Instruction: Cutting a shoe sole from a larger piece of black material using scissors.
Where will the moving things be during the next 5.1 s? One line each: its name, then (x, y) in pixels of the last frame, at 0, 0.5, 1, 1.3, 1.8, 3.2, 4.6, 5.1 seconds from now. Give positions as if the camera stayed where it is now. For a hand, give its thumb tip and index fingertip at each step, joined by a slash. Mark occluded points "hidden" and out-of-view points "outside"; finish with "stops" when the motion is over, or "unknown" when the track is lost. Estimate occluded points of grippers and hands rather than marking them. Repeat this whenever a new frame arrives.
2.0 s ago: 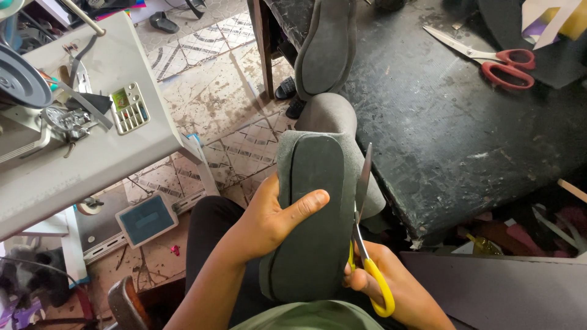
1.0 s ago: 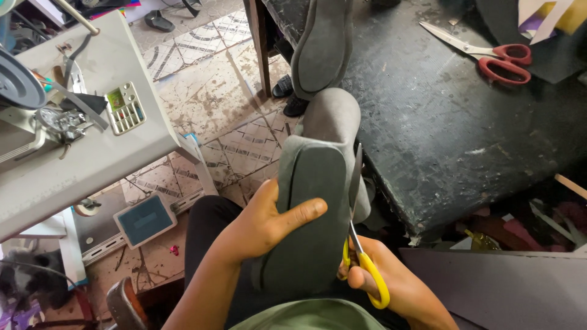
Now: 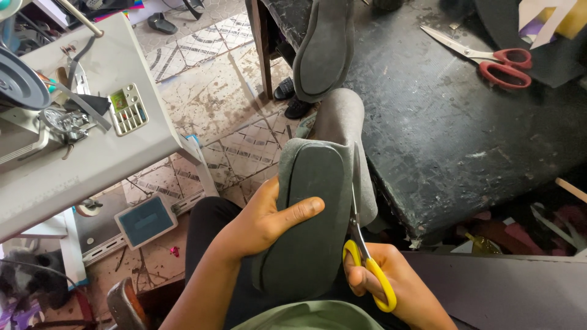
large sheet of black material with grey backing: (345, 124) (348, 130) (342, 128) (344, 128) (340, 127) (359, 133) stops
left hand: (316, 204)/(324, 180) (321, 217)/(329, 203) (319, 222)/(328, 192) (317, 219)/(325, 192) (311, 222)/(322, 193) (295, 178)/(305, 148) (302, 178)/(318, 152) (305, 179)/(314, 146)
right hand: (350, 271)/(355, 280) (371, 281)/(346, 278) (367, 286)/(350, 281) (372, 276)/(350, 280) (372, 284)/(343, 283) (373, 282)/(353, 286) (350, 286)/(358, 284) (370, 279)/(363, 282)

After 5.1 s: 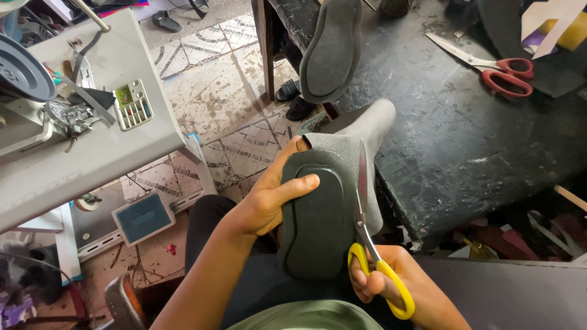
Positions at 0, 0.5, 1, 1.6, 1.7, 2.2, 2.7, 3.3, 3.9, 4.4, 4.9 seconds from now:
black shoe sole: (316, 218) (317, 227) (315, 226) (313, 229) (313, 224) (298, 170) (335, 156) (273, 150) (256, 173) (264, 168) (263, 172)
yellow-handled scissors: (365, 237) (366, 238) (363, 237) (364, 233) (370, 227) (380, 201) (358, 212) (363, 220) (360, 213) stops
large sheet of black material with grey backing: (367, 132) (369, 131) (370, 129) (373, 126) (374, 126) (397, 120) (364, 122) (396, 146) (381, 213) (387, 213) (386, 216)
left hand: (312, 179)/(320, 146) (328, 193)/(330, 148) (324, 190)/(323, 149) (330, 196)/(329, 147) (333, 193)/(339, 149) (259, 159)/(304, 164) (303, 160)/(331, 174) (321, 157)/(334, 168) (323, 183)/(334, 180) (317, 177)/(336, 167) (315, 182)/(334, 171)
right hand: (373, 280)/(364, 284) (370, 287)/(357, 280) (361, 278)/(360, 280) (363, 283)/(358, 279) (368, 272)/(360, 274) (372, 230)/(359, 245) (343, 235)/(341, 247) (358, 260)/(346, 259) (378, 268)/(314, 245) (394, 260)/(323, 252) (393, 257)/(324, 262)

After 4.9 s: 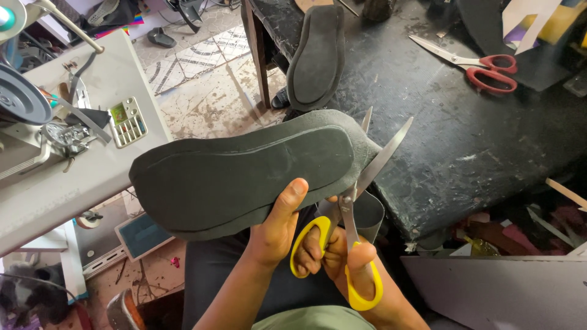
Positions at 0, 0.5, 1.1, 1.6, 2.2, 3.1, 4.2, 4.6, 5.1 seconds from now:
black shoe sole: (249, 175) (247, 179) (243, 179) (240, 182) (243, 184) hidden (260, 185) (258, 196) (259, 195)
yellow-handled scissors: (347, 211) (347, 210) (347, 210) (346, 212) (350, 213) outside (341, 228) (342, 223) (349, 217)
large sheet of black material with grey backing: (369, 211) (369, 210) (370, 212) (368, 215) (372, 215) (505, 37) (442, 152) stops
left hand: (299, 182)/(318, 171) (300, 186)/(316, 168) (299, 188)/(314, 170) (300, 191)/(312, 171) (302, 195)/(310, 173) outside (304, 186)/(308, 175) (298, 199)/(305, 189) (304, 199)/(306, 183)
right hand: (376, 249)/(314, 259) (378, 251)/(314, 261) (389, 262)/(317, 257) (367, 257)/(314, 256) (383, 259)/(320, 258) (584, 49)/(543, 35) (342, 255)/(310, 258) (344, 247)/(319, 262) (350, 244)/(325, 259)

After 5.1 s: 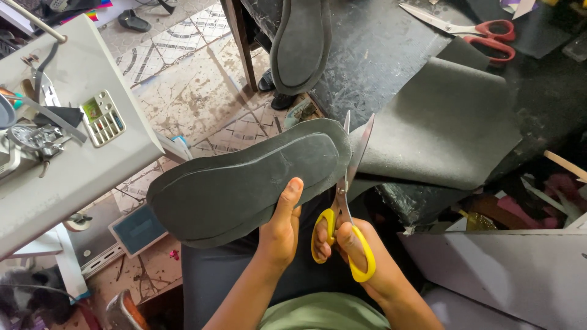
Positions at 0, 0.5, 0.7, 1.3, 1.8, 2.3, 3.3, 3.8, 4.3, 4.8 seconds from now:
black shoe sole: (248, 184) (247, 186) (247, 186) (246, 187) (237, 179) (226, 157) (226, 129) (227, 122) (229, 112) (235, 95)
yellow-handled scissors: (342, 200) (341, 200) (341, 200) (344, 198) (349, 194) (343, 191) (346, 183) (348, 178) (349, 176) (348, 169)
left hand: (295, 185)/(296, 168) (295, 185)/(298, 169) (296, 187)/(302, 170) (294, 188)/(297, 177) (287, 185)/(288, 172) (279, 175)/(281, 166) (276, 167)/(278, 156) (278, 161)/(283, 154) (280, 157)/(283, 147) (277, 146)/(284, 138)
right hand: (344, 228)/(321, 244) (341, 229)/(327, 248) (347, 235)/(322, 247) (341, 228)/(331, 243) (345, 231)/(343, 241) (347, 236)/(340, 240) (351, 228)/(345, 229) (346, 215)/(349, 226) (350, 219)/(349, 221) (346, 210)/(353, 218)

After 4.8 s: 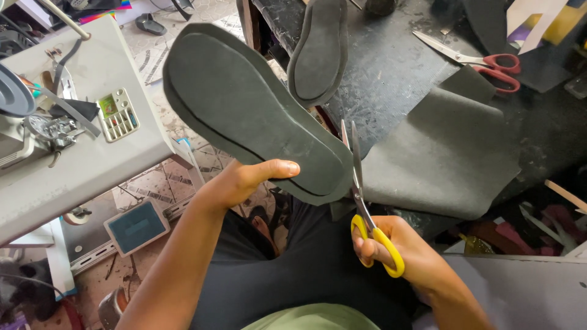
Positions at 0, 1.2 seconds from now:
yellow-handled scissors: (360, 200) (397, 176)
right hand: (355, 244)/(360, 250) (387, 177)/(375, 198)

